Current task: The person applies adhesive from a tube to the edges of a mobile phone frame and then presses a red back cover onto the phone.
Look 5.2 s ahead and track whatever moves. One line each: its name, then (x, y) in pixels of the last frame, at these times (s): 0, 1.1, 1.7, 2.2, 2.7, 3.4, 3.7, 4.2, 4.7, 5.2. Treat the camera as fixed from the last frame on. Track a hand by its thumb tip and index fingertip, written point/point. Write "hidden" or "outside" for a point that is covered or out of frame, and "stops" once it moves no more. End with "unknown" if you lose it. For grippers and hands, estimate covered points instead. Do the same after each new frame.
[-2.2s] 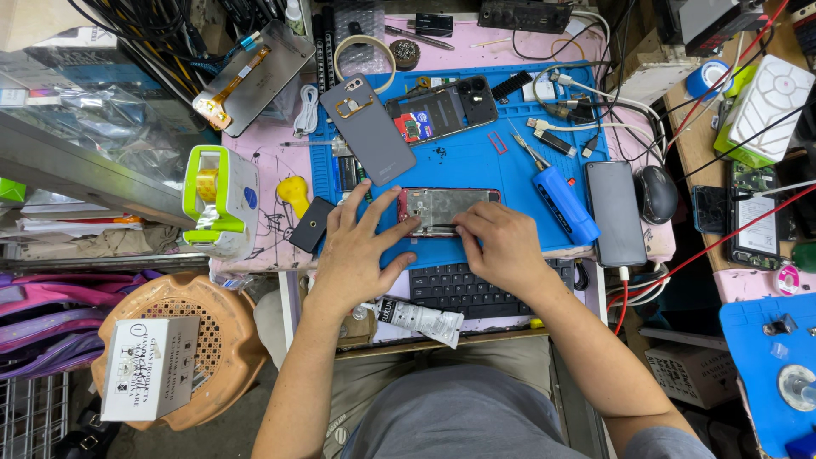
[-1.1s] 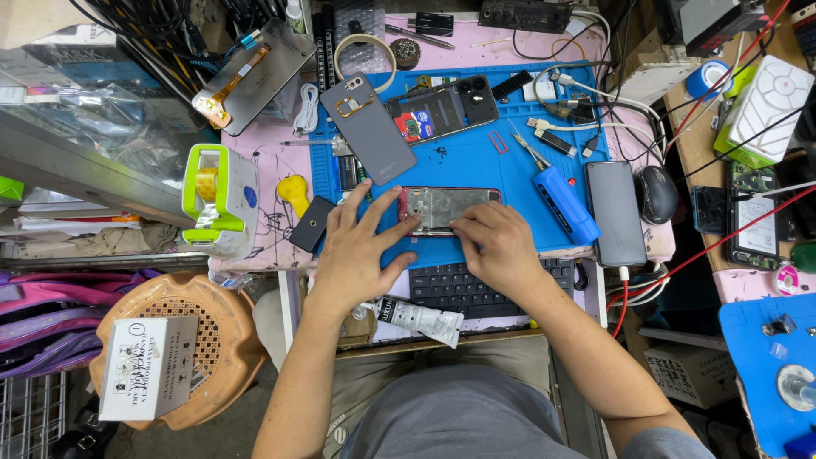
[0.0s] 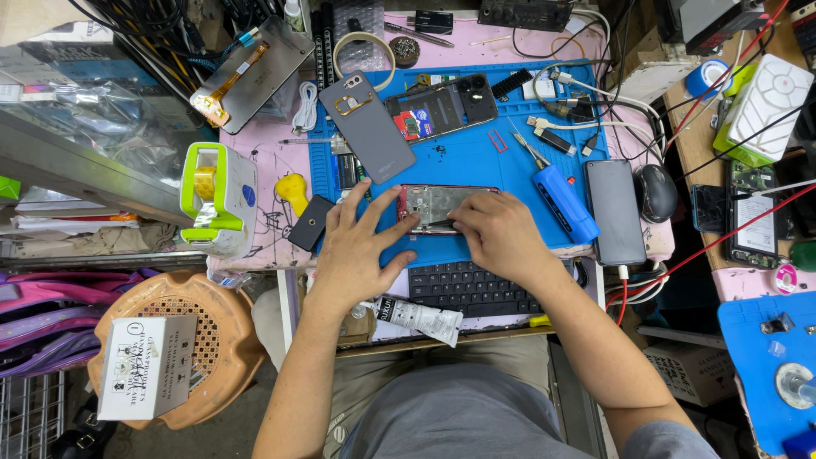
black metal tweezers: (441, 222) (438, 216) (441, 219) (436, 219) (431, 219) (429, 216) (428, 215) (428, 214) (427, 215) (442, 201)
right hand: (460, 227)/(453, 219) (456, 213)/(443, 213) (461, 222)/(448, 213) (461, 217)/(447, 214) (450, 218)/(438, 214) (454, 209)/(438, 206) (449, 205)/(434, 204) (453, 205)/(431, 208) (450, 208)/(434, 212) (464, 196)/(451, 192)

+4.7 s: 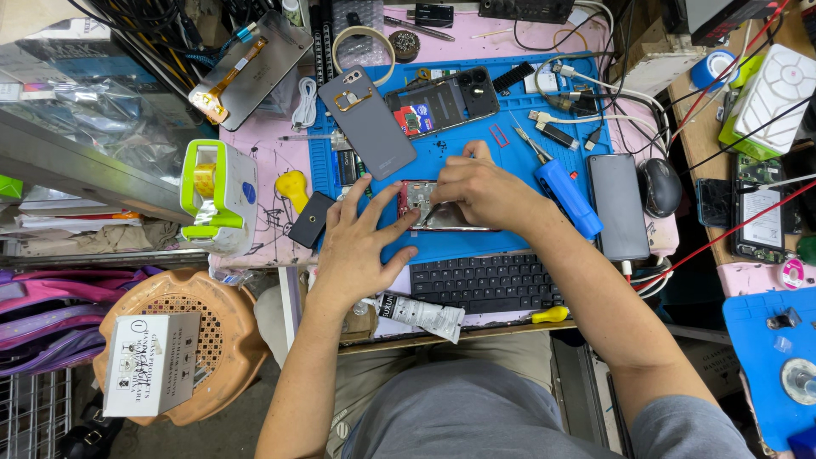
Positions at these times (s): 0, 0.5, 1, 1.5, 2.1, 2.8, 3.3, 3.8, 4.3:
black metal tweezers: (431, 210) (445, 195) (483, 226) (477, 239) (476, 239) (499, 296) (468, 307) (476, 311) (476, 311)
left hand: (414, 253)/(416, 218) (414, 253)/(415, 215) (419, 228)/(416, 222) (420, 227)/(419, 219) (415, 215)/(411, 205) (386, 277)/(374, 274) (353, 248)/(342, 240) (321, 151)/(320, 124) (355, 146)/(323, 67)
right hand: (454, 203)/(437, 208) (468, 191)/(455, 187) (479, 232)/(467, 207) (481, 236)/(459, 218) (479, 236)/(458, 223) (496, 299)/(477, 275) (475, 312)/(469, 298) stops

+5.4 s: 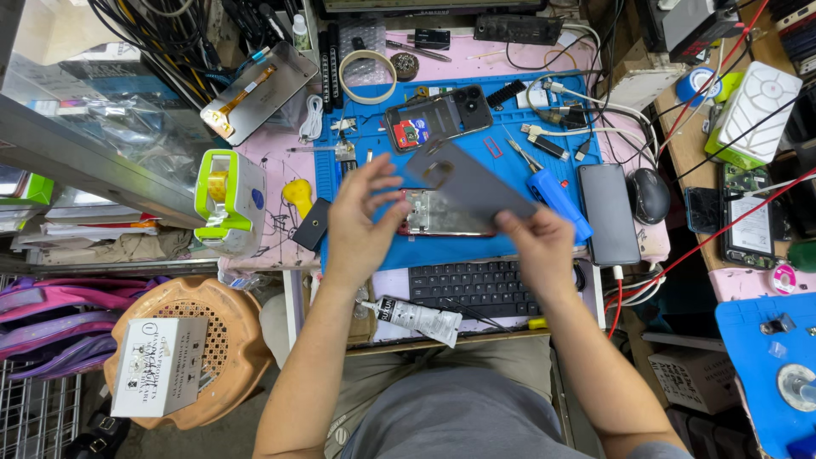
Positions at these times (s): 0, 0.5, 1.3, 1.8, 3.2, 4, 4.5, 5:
red phone back cover with grey inner side: (472, 186) (466, 196) (449, 210) (449, 211) (451, 206) (448, 212) stops
left hand: (402, 203)/(388, 166) (380, 224)/(380, 216) (404, 246)/(413, 230) (407, 249)/(419, 232) (396, 245)/(408, 231) (405, 248)/(418, 233) stops
right hand: (502, 218)/(498, 207) (510, 205)/(504, 193) (506, 223)/(481, 205) (504, 222)/(480, 206) (499, 211)/(484, 201) (497, 212)/(479, 209) stops

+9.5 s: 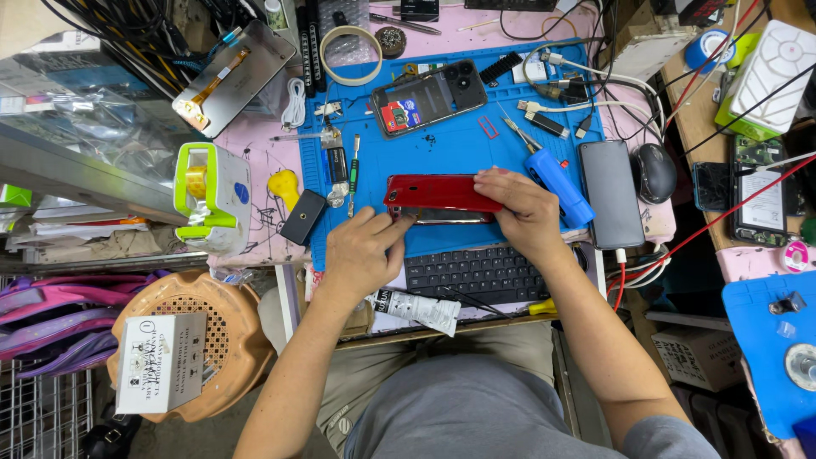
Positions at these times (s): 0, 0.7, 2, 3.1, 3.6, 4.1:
red-framed phone body: (442, 215) (442, 215) (442, 215) (442, 215) (442, 215) (422, 203)
left hand: (397, 233)/(410, 218) (376, 219)/(375, 197) (386, 213)/(386, 184) stops
right hand: (494, 199)/(477, 183) (498, 197)/(475, 191) (462, 236)/(452, 172) (461, 240)/(443, 192) (455, 238)/(440, 184) (446, 232)/(427, 169)

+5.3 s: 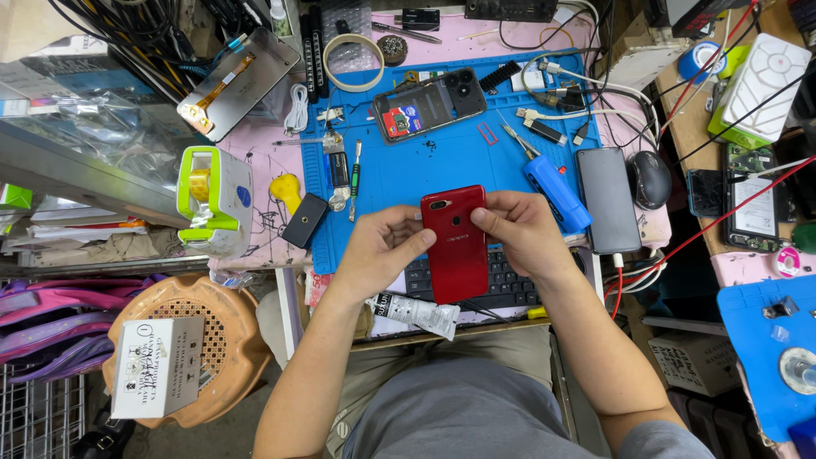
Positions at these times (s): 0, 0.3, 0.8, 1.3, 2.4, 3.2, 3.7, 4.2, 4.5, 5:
red-framed phone body: (456, 245) (459, 253) (454, 254) (452, 263) (443, 270) (444, 267) (448, 232) (448, 233) (450, 243) (452, 251)
red phone back cover with grey inner side: (456, 245) (459, 253) (454, 254) (452, 263) (442, 272) (443, 268) (447, 231) (447, 237) (450, 246) (451, 253)
left hand: (431, 237)/(436, 217) (443, 253)/(442, 222) (439, 251)/(440, 233) (442, 252)/(436, 251) (437, 250)/(437, 238) (432, 244)/(432, 230) (425, 225)/(422, 199) (437, 237)/(433, 213) (432, 243)/(434, 212) (432, 248)/(436, 223)
right hand: (480, 213)/(468, 206) (486, 212)/(472, 211) (480, 232)/(463, 220) (478, 247)/(465, 237) (458, 282)/(454, 257) (458, 268)/(454, 256) (472, 240)/(470, 228) (469, 243)/(466, 232) (473, 247)/(466, 235) (472, 254)/(466, 241)

